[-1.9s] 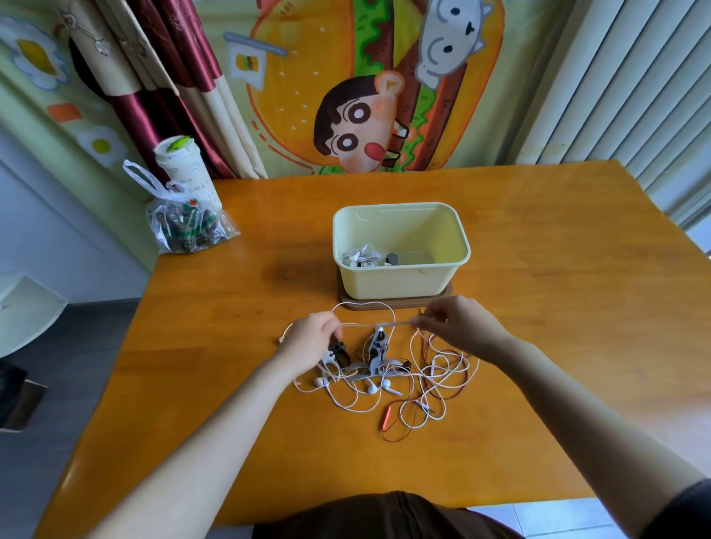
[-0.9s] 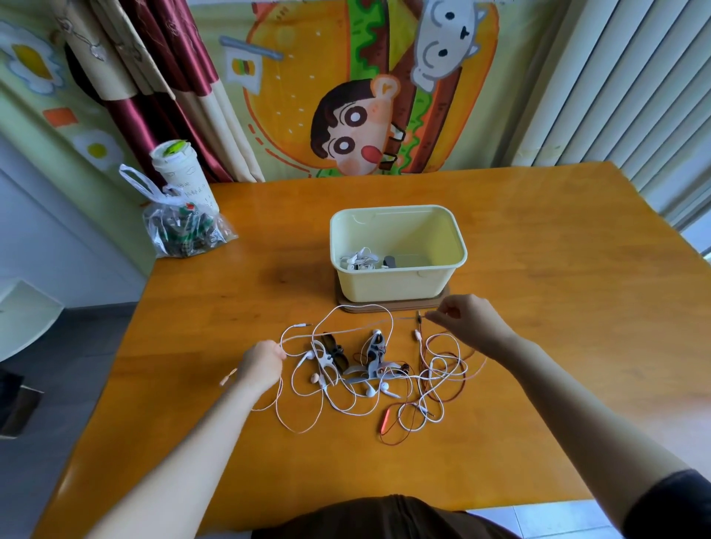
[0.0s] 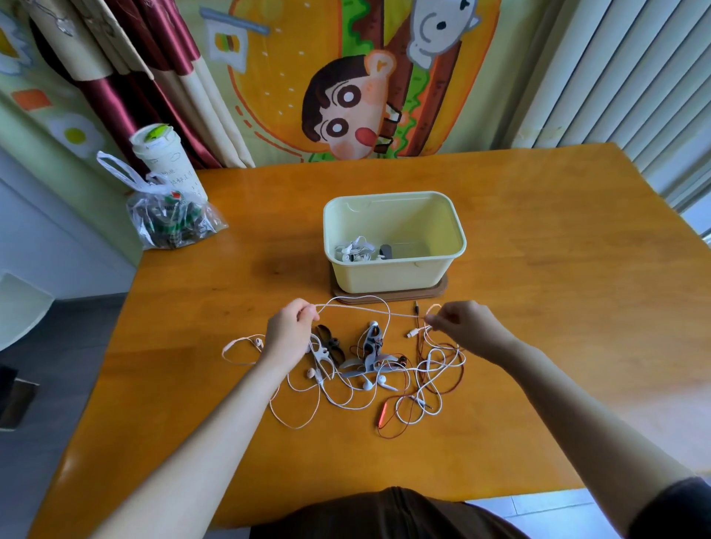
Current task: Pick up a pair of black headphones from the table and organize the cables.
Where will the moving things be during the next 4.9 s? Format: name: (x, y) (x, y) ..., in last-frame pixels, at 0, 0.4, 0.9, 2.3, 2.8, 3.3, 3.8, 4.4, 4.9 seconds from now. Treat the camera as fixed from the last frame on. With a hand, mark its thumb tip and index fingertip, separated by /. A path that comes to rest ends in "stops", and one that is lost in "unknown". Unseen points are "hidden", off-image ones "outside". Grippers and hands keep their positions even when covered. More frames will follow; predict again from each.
pinkish-white wired earphones: (370, 310) (379, 269) (396, 324) (395, 336) (411, 335) (426, 357) (433, 356) (429, 362) (431, 351)
left hand: (306, 303)/(317, 318) (320, 305)/(331, 318) (387, 318)/(395, 330) (353, 356)/(355, 365) (380, 340)/(387, 344) (330, 346)/(336, 341) (343, 349)/(335, 334) (320, 352)/(330, 336) (325, 353)/(330, 360)
right hand: (423, 316)/(433, 331) (438, 238)/(443, 247) (410, 331)/(405, 287) (452, 320)/(445, 330) (379, 362)/(369, 325) (448, 355)/(444, 361) (437, 356)/(436, 341) (379, 367)/(369, 348) (373, 357)/(371, 359)

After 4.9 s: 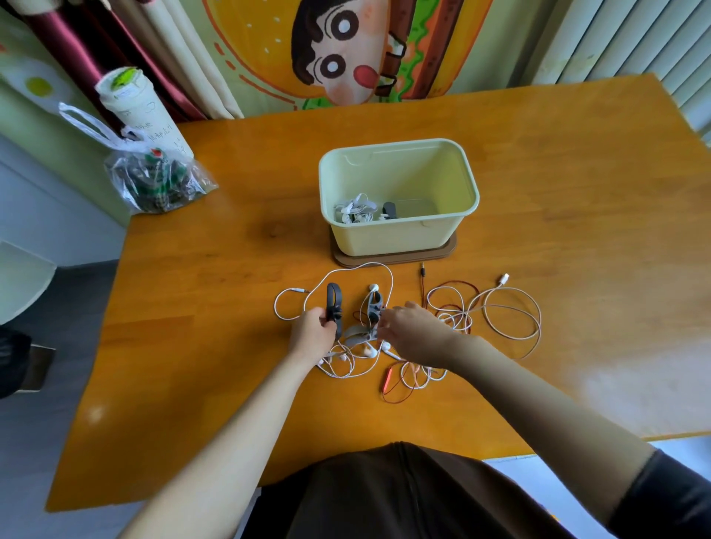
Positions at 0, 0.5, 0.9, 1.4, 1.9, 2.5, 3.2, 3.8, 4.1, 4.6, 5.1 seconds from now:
black cable organizer strap: (334, 308) (354, 301) (354, 300) (395, 342) (366, 327) (385, 324) (401, 318) (397, 322) (394, 325) (390, 328) (393, 318)
pinkish-white wired earphones: (439, 318) (436, 328) (419, 325) (414, 304) (413, 289) (410, 284) (412, 280) (404, 281) (406, 282) (399, 277) (401, 275)
left hand: (326, 320)/(332, 328) (348, 284)/(366, 283) (355, 271)/(369, 269) (389, 301)/(410, 298) (367, 295)/(386, 292) (372, 287)/(392, 271) (400, 294)/(397, 280) (381, 270)/(390, 269) (383, 264)/(388, 261) (373, 266)/(387, 284) (377, 264)/(387, 275)
right hand: (376, 325)/(375, 326) (376, 278)/(383, 282) (401, 296)/(395, 309) (393, 279)/(384, 304) (410, 273)/(396, 288) (403, 280)/(397, 281) (406, 279)/(407, 279) (395, 282)/(395, 286) (396, 282)/(394, 289) (388, 276)/(387, 283) (392, 272)/(390, 281)

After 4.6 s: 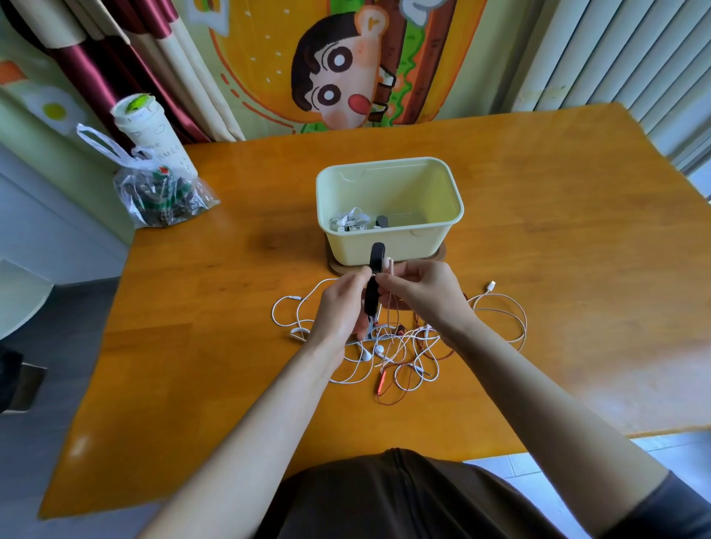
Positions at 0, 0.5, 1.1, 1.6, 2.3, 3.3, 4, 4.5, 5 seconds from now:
pinkish-white wired earphones: (390, 277) (392, 275) (399, 267) (384, 273) (379, 279) (376, 279) (382, 280) stops
left hand: (366, 267)/(379, 283) (370, 265)/(379, 275) (379, 274)/(383, 284) (384, 282)/(395, 284) (369, 261)/(373, 261) (361, 262)/(370, 268) (357, 264)/(372, 276) (378, 284)/(390, 282) (377, 282)/(393, 291)
right hand: (379, 275)/(379, 283) (383, 272)/(381, 281) (403, 265)/(392, 256) (389, 275)/(397, 272) (382, 279)/(386, 279) (378, 282)/(382, 275) (386, 282)/(392, 284) (386, 280)/(392, 279) (389, 281)/(388, 278)

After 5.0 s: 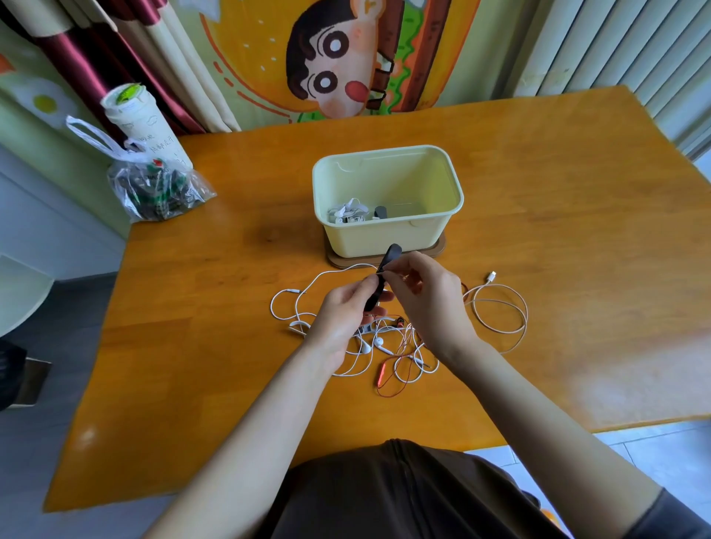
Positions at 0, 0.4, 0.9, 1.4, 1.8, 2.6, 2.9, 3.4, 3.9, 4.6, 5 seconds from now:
black cable organizer strap: (382, 276) (377, 271) (382, 270) (381, 279) (383, 277) (387, 272) (388, 270) (384, 285) (385, 295) (380, 271) (371, 270)
pinkish-white wired earphones: (382, 275) (385, 275) (388, 273) (383, 280) (386, 274) (381, 272) (384, 273) (386, 280) (399, 285) (383, 280) (377, 288)
left hand: (375, 274)/(391, 283) (366, 268)/(384, 277) (369, 266)/(390, 277) (367, 273)/(386, 283) (371, 271)/(386, 277) (378, 274)/(389, 274) (381, 265)/(390, 272) (379, 273)/(371, 265) (380, 288)/(387, 277) (375, 276)/(380, 266) (367, 274)/(370, 268)
right hand: (387, 273)/(386, 271) (390, 277)/(390, 276) (396, 271)/(394, 270) (388, 279)/(389, 286) (389, 276)/(395, 282) (390, 276)/(388, 265) (389, 279)/(391, 274) (392, 281)/(389, 269) (408, 268)/(411, 266) (390, 285)/(387, 287) (383, 299)/(376, 299)

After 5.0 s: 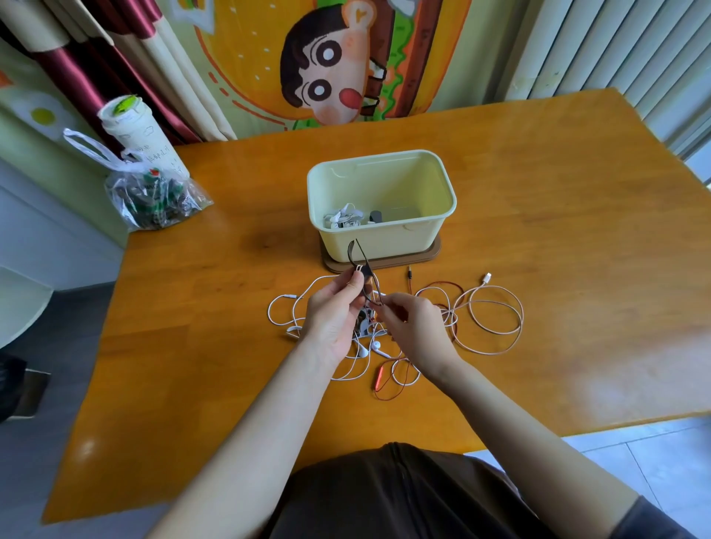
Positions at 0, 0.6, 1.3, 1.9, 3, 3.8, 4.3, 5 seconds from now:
black cable organizer strap: (366, 273) (364, 285) (389, 299) (364, 264) (391, 257) (352, 258) (371, 297) (387, 271)
pinkish-white wired earphones: (372, 291) (372, 295) (397, 292) (367, 277) (393, 262) (359, 275) (378, 292) (392, 272)
left hand: (362, 277)/(365, 272) (357, 281)/(353, 272) (381, 302)/(391, 288) (361, 269)/(367, 262) (386, 264)/(393, 249) (350, 262)/(355, 253) (362, 296)/(366, 284) (381, 277)/(391, 259)
right hand: (378, 302)/(371, 303) (377, 302)/(374, 307) (408, 266)/(412, 274) (385, 295)/(372, 292) (405, 262)/(396, 284) (376, 293)/(366, 312) (395, 268)/(397, 287) (406, 261)/(401, 283)

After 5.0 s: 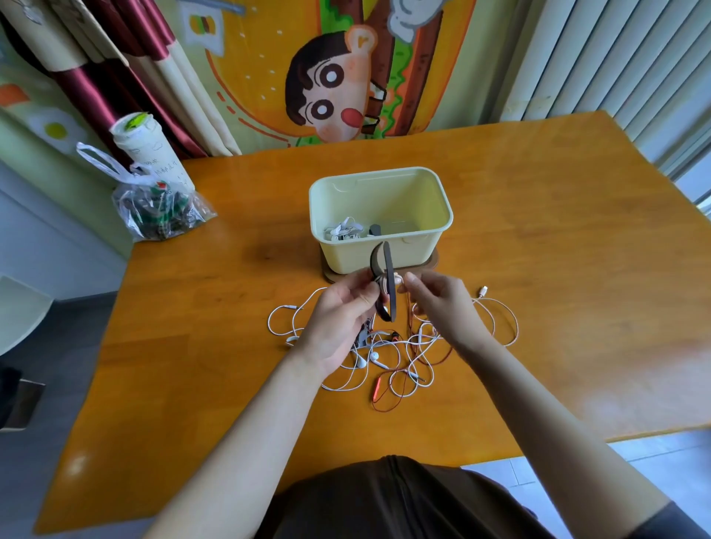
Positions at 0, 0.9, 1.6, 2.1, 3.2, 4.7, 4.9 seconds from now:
black cable organizer strap: (386, 281) (359, 292) (396, 301) (365, 271) (386, 301) (366, 272) (386, 274)
pinkish-white wired earphones: (390, 282) (367, 294) (401, 293) (370, 283) (391, 298) (372, 279) (390, 272)
left hand: (380, 287)/(390, 270) (350, 292)/(352, 276) (392, 303)/(399, 284) (360, 275)/(371, 267) (380, 300)/(391, 285) (360, 272)/(360, 258) (378, 274)/(383, 259)
right hand: (404, 272)/(398, 293) (380, 293)/(377, 300) (409, 266)/(407, 270) (383, 301)/(372, 307) (398, 275)/(406, 276) (385, 278)/(390, 292) (398, 255)/(398, 270)

